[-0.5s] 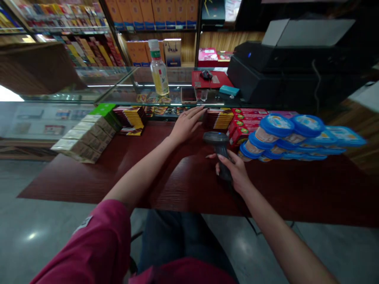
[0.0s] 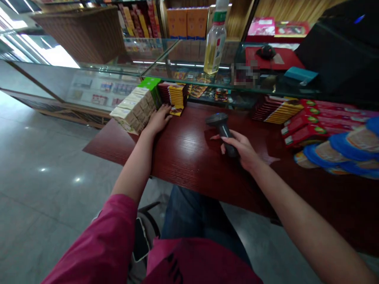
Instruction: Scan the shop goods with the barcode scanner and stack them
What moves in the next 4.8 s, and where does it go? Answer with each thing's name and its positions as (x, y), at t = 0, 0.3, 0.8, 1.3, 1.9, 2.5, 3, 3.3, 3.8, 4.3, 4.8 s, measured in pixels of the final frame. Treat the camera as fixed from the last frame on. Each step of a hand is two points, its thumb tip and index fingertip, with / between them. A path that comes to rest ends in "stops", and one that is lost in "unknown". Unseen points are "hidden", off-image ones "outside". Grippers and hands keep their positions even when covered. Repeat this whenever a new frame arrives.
dark grey barcode scanner: (224, 130) (228, 130) (222, 137) (219, 140) (289, 156) (294, 175) (268, 149) (231, 131) (230, 134) (225, 141) (263, 146)
maroon and yellow chocolate bar: (185, 116) (193, 119) (194, 111) (194, 118) (254, 139) (272, 130) stops
maroon and yellow chocolate bar: (174, 85) (174, 85) (174, 85) (174, 85) (174, 85) (174, 85) (174, 85) (173, 85) (200, 106) (208, 117) (222, 110)
right hand: (220, 136)/(219, 134) (226, 138)/(223, 137) (222, 147)/(218, 141) (217, 156)/(213, 144) (281, 170)/(273, 158) (289, 189)/(280, 171) (263, 160)/(255, 154) (229, 137)/(225, 136) (228, 145)/(223, 139) (221, 152)/(221, 141) (257, 154)/(253, 150)

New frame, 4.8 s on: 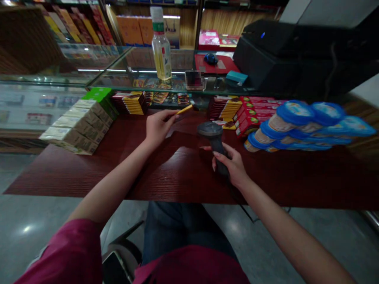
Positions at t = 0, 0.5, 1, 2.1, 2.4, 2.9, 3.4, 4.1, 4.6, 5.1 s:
dark grey barcode scanner: (216, 142) (243, 156) (230, 141) (185, 138) (193, 135) (246, 152) (212, 139) (167, 121) (162, 129) (174, 129)
maroon and yellow chocolate bar: (179, 114) (224, 124) (226, 122) (226, 122) (226, 122) hidden hidden hidden hidden hidden
maroon and yellow chocolate bar: (127, 95) (127, 95) (127, 95) (166, 118) (168, 114) (224, 121) stops
maroon and yellow chocolate bar: hidden hidden hidden (129, 96) (129, 96) (129, 96) (129, 96) (130, 100) (148, 113) (151, 112)
left hand: (178, 115)/(180, 112) (219, 129)/(225, 126) (176, 113)/(183, 103) (162, 113)/(162, 112) (165, 114)/(166, 112) (219, 126)/(224, 123) (179, 113)/(182, 101) (130, 105)/(135, 101) (143, 110)/(146, 108) (145, 109)/(147, 108)
right hand: (211, 151)/(210, 147) (239, 165)/(237, 160) (225, 148)/(219, 146) (182, 153)/(183, 139) (190, 150)/(190, 139) (240, 161)/(234, 154) (209, 150)/(204, 145) (163, 131)/(165, 129) (159, 141)/(161, 135) (172, 142)/(173, 135)

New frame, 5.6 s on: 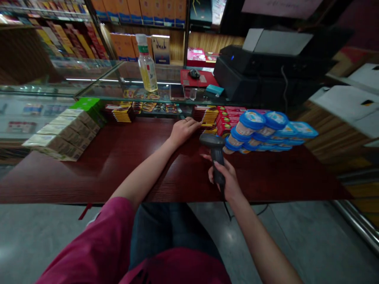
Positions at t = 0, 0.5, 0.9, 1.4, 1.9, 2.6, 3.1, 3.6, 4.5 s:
dark grey barcode scanner: (217, 154) (215, 155) (163, 139) (144, 134) (142, 137) (210, 150) (211, 152) (166, 129) (148, 133)
maroon and yellow chocolate bar: (118, 107) (118, 107) (118, 106) (126, 111) (133, 122) (190, 121) (206, 124) stops
maroon and yellow chocolate bar: hidden hidden hidden hidden (119, 108) (119, 108) (119, 108) (119, 108) (127, 112)
left hand: (197, 127)/(201, 124) (193, 128)/(199, 120) (113, 117)/(118, 104) (120, 113)/(123, 111) (127, 115)/(130, 118) (185, 124)/(188, 121) (201, 131)/(207, 125) (111, 119)/(113, 103) (117, 116)/(121, 111)
right hand: (213, 160)/(210, 157) (211, 163)/(206, 158) (158, 145)/(159, 144) (141, 143)/(145, 139) (139, 150)/(142, 139) (203, 159)/(205, 152) (205, 162)/(206, 155) (160, 138)/(165, 131) (144, 146)/(147, 134)

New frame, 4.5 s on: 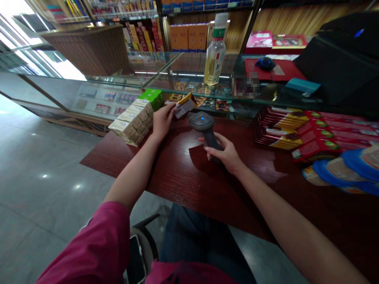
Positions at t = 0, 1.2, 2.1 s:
dark grey barcode scanner: (208, 133) (283, 177) (226, 137)
maroon and yellow chocolate bar: (184, 106) (287, 129) (291, 132)
left hand: (174, 109)/(178, 104) (266, 135)/(278, 130) (169, 110)/(176, 101)
right hand: (203, 148)/(203, 134) (274, 191)/(276, 174) (221, 145)/(220, 143)

